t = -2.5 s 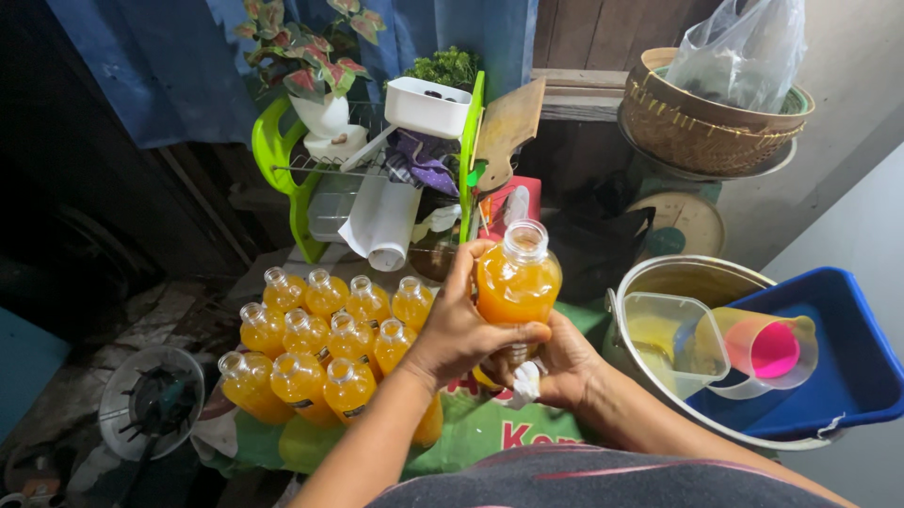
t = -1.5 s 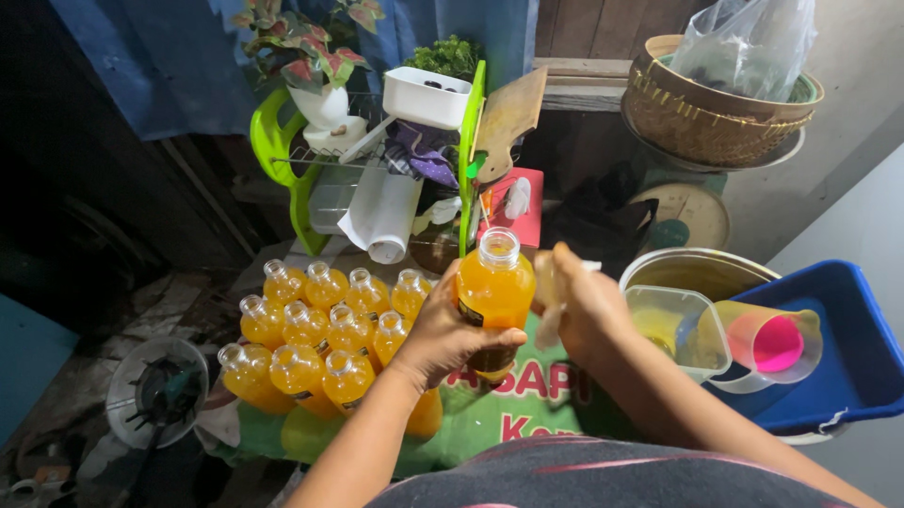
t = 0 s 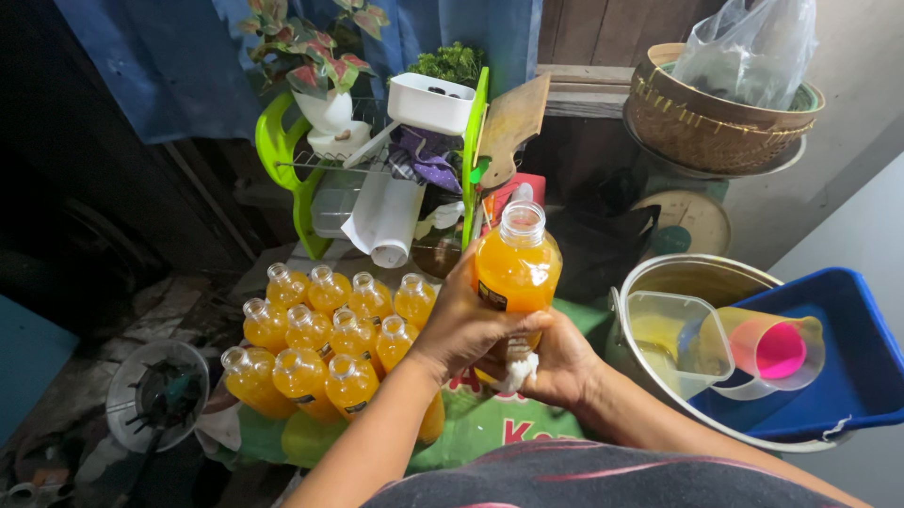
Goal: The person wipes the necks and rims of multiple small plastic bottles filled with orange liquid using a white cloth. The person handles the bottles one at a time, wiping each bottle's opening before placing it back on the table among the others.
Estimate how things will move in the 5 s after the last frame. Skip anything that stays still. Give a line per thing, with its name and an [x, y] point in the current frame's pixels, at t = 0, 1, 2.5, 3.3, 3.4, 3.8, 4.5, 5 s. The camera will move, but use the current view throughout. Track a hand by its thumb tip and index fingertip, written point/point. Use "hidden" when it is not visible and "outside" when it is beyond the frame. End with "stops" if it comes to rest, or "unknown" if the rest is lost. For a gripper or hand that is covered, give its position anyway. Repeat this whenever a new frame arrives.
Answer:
small plastic bottle of orange liquid: [516, 279] [509, 298] [487, 290] [518, 299] [513, 307] [513, 316] [487, 300] [484, 291]
crumpled white cloth: [520, 371] [507, 393] [528, 323] [528, 390] [532, 397] [540, 403] [523, 275] [517, 326]
left hand: [548, 321]/[521, 235] [534, 345]/[514, 264] [523, 327]/[491, 265] [525, 339]/[518, 260] [516, 349]/[526, 267] [526, 363]/[531, 281] [521, 334]/[495, 265] [520, 324]/[489, 265]
right hand: [520, 302]/[482, 316] [512, 313]/[474, 337] [520, 307]/[498, 314] [509, 312]/[482, 350] [504, 317]/[479, 358] [494, 334]/[476, 368] [543, 243]/[511, 242] [528, 287]/[502, 291]

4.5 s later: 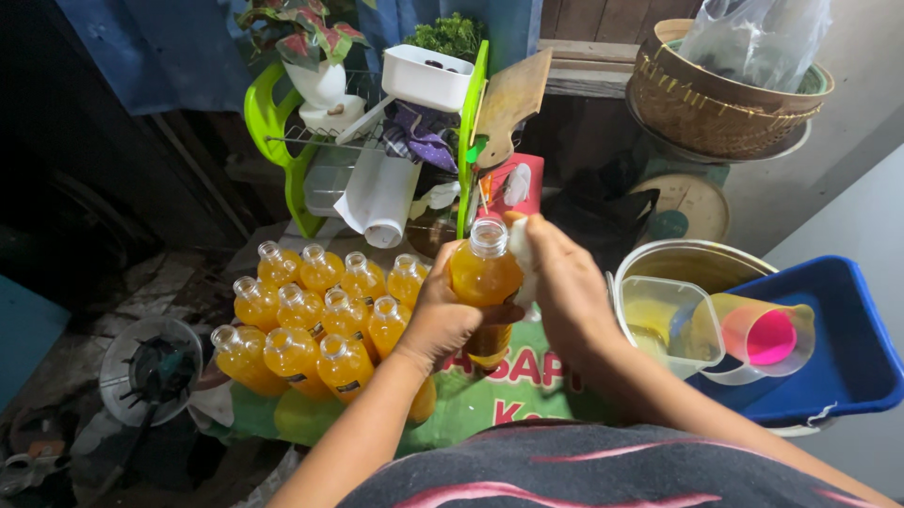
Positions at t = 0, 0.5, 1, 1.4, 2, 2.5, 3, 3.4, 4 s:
small plastic bottle of orange liquid: [484, 282] [481, 273] [486, 289] [509, 317] [471, 343] [436, 340] [427, 340] stops
crumpled white cloth: [521, 258] [514, 310] [570, 309] [565, 297] [509, 319] [468, 310] hidden hidden hidden
left hand: [518, 318]/[493, 247] [517, 307]/[487, 247] [523, 321]/[485, 255] [545, 358]/[511, 295] [474, 378]/[447, 308] [426, 389]/[392, 339] [425, 389]/[389, 340] [427, 382]/[393, 335] [430, 379]/[398, 333]
right hand: [543, 226]/[510, 224] [526, 270]/[500, 274] [552, 274]/[540, 262] [519, 322]/[524, 282] [474, 333]/[481, 311] [434, 327]/[447, 298] [428, 331]/[435, 305] [426, 334]/[434, 307] [431, 336]/[442, 302]

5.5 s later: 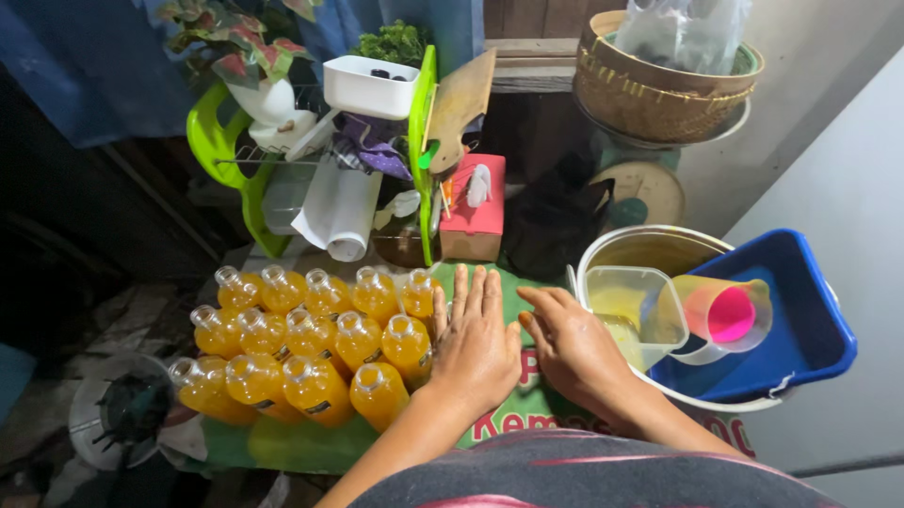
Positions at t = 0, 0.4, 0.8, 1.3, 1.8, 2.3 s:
left hand: [516, 329]/[488, 272] [474, 326]/[440, 270] [444, 351]/[407, 300] [482, 321]/[448, 266] [483, 293]/[459, 225] [459, 298]/[433, 230]
right hand: [525, 320]/[521, 294] [522, 303]/[509, 283] [495, 319]/[492, 310] [506, 311]/[522, 255] [493, 283]/[515, 220] [470, 292]/[490, 231]

